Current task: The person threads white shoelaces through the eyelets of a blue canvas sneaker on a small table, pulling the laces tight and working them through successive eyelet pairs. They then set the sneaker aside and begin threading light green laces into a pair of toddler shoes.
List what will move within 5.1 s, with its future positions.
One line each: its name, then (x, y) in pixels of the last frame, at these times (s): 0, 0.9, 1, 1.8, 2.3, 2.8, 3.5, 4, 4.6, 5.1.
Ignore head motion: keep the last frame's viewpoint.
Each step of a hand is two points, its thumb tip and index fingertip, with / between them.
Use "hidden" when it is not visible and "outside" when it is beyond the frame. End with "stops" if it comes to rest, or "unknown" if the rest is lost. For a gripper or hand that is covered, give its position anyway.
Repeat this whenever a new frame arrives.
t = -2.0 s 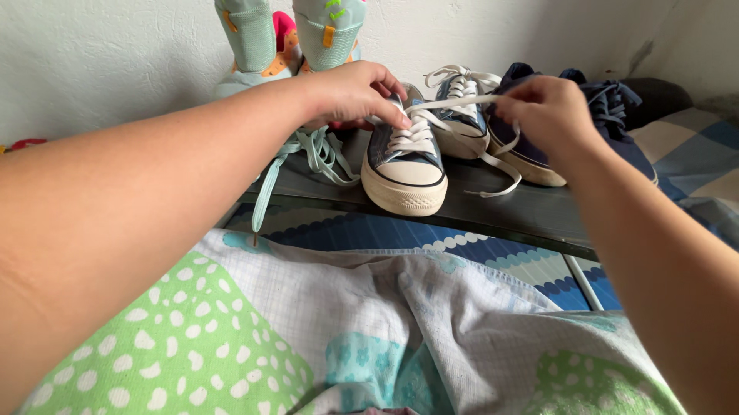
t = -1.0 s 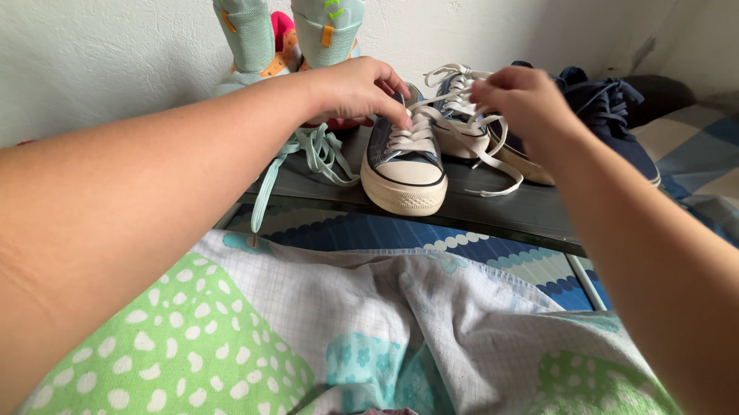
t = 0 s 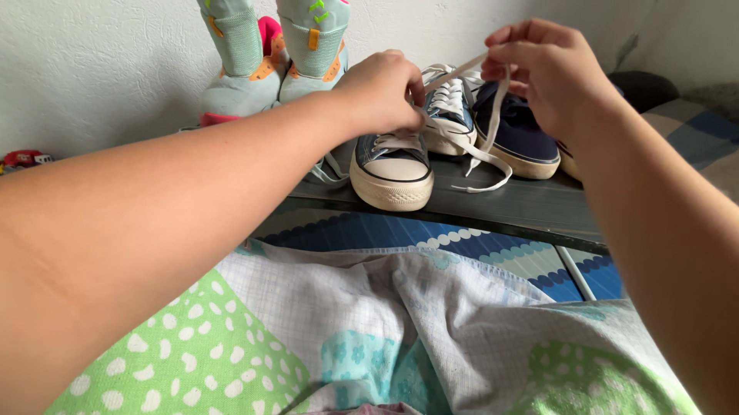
white shoelace: (418, 124) (409, 113) (406, 112) (402, 115) (399, 115) (391, 117) (395, 121) (394, 120) (397, 117) (394, 122)
left hand: (419, 128)/(415, 106) (413, 108)/(428, 100) (422, 91)/(431, 85) (394, 10)/(404, 26) outside (354, 30)/(358, 60) (380, 83)/(391, 53) (368, 89)/(373, 87) (372, 101)/(373, 97) (379, 104)/(379, 88)
right hand: (497, 48)/(492, 44) (506, 74)/(494, 71) (508, 72)/(492, 70) (499, 87)/(497, 76) (501, 82)/(495, 72) (435, 67)/(424, 52) (390, 101)/(400, 60) (402, 101)/(397, 101) (403, 105)/(395, 103) (399, 113)/(393, 104)

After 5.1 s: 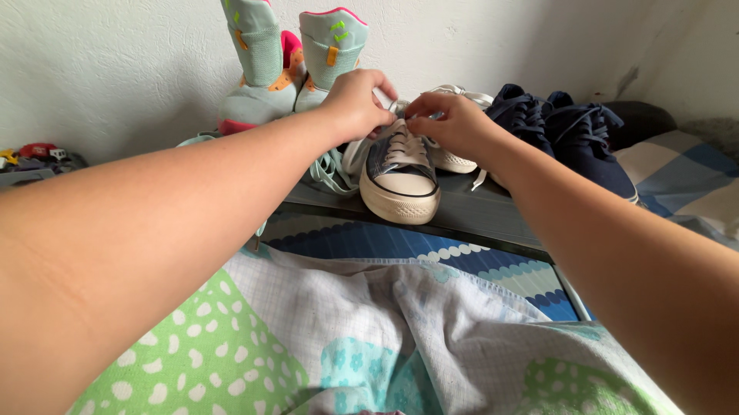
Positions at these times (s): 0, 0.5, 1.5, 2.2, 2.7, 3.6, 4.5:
left hand: (392, 118)/(393, 102) (388, 123)/(396, 112) (392, 107)/(392, 113) (391, 108)/(391, 114) (390, 102)/(393, 110) (411, 101)/(406, 111) (411, 121)/(399, 115)
right hand: (411, 128)/(405, 119) (410, 119)/(412, 122) (476, 100)/(477, 102) (403, 121)/(400, 117) (424, 101)/(425, 96) (497, 92)/(497, 89) (477, 139)/(488, 128)

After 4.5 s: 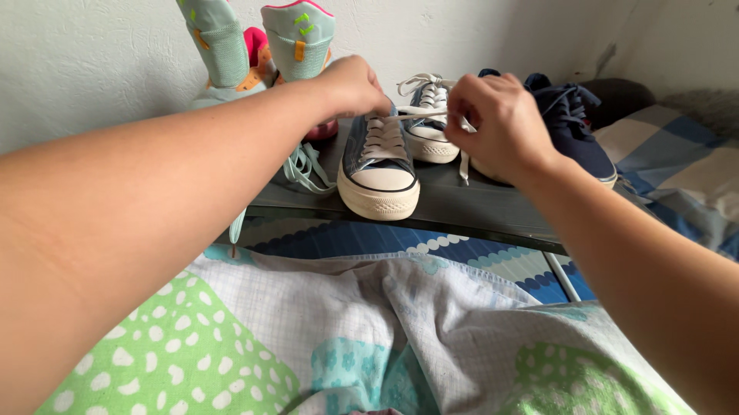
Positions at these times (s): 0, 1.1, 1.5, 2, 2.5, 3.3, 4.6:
left hand: (385, 113)/(373, 108) (378, 121)/(393, 114) (378, 123)/(392, 115) (384, 115)/(392, 111) (387, 110)/(392, 108) (385, 103)/(384, 104) (389, 107)/(395, 102)
right hand: (450, 126)/(459, 115) (516, 87)/(508, 86) (458, 89)/(450, 81) (443, 106)/(433, 95) (416, 114)/(416, 114) (412, 109)/(410, 102) (500, 34)/(487, 30)

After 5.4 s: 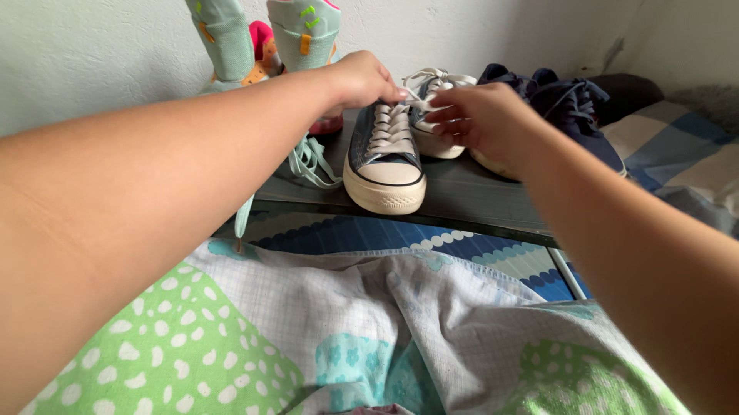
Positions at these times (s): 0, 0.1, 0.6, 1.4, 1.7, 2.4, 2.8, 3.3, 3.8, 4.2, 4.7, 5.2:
left hand: (406, 94)/(394, 101) (406, 91)/(395, 100) (395, 97)/(396, 94) (394, 92)/(402, 86) (402, 48)/(405, 29) (400, 74)/(371, 92) (402, 85)/(394, 90) outside (411, 103)/(410, 91) (413, 84)/(409, 83) (409, 52)/(411, 64) (407, 39)/(414, 50)
right hand: (442, 94)/(436, 106) (428, 94)/(425, 111) (415, 95)/(419, 119) (426, 105)/(415, 116) (426, 110)/(415, 114) (412, 96)/(402, 101) (410, 99)/(407, 105) (405, 41)/(398, 63) outside/(553, 5) (620, 81)/(605, 74) (412, 97)/(404, 92) (452, 15)/(436, 29)

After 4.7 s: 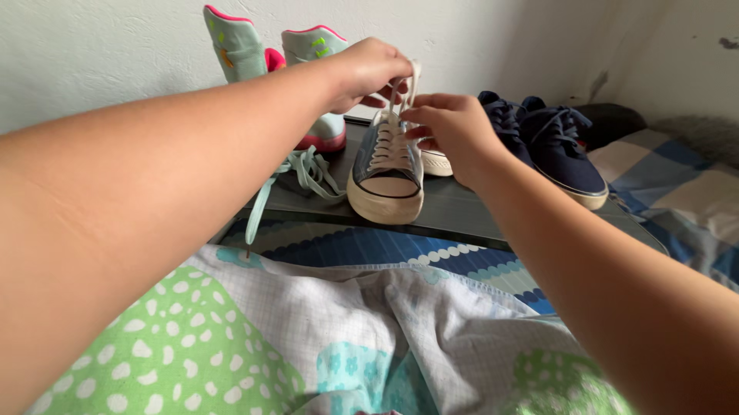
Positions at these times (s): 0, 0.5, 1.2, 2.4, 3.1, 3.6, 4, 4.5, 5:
left hand: (410, 71)/(412, 82) (409, 60)/(415, 70) (409, 70)/(405, 64) (353, 113)/(361, 119) (351, 117)/(354, 121) (366, 72)/(367, 89) (389, 71)/(388, 93) (415, 111)/(404, 121) (406, 98)/(403, 92)
right hand: (413, 114)/(405, 108) (451, 39)/(436, 52) (421, 76)/(410, 69) (444, 130)/(438, 122) (424, 124)/(433, 127) (425, 122)/(423, 127) (426, 102)/(417, 102) (427, 72)/(419, 79) (425, 109)/(415, 92)

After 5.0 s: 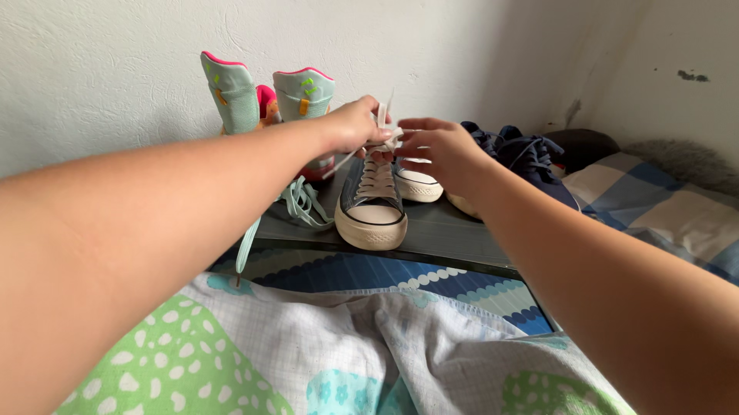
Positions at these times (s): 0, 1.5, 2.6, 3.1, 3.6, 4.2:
blue canvas sneaker with white toe cap: (372, 201) (372, 201) (372, 201) (372, 201) (372, 155) (370, 151)
white shoelace: (380, 157) (380, 159) (376, 158) (375, 161) (375, 122) (380, 122)
left hand: (391, 130)/(388, 124) (381, 137)/(384, 133) (348, 145)/(339, 145) (347, 160)/(339, 159) (352, 128)/(360, 139) (362, 81)/(354, 107)
right hand: (408, 142)/(399, 125) (400, 143)/(394, 149) (425, 145)/(420, 144) (411, 183)/(411, 179) (375, 195)/(386, 151) (366, 181)/(386, 146)

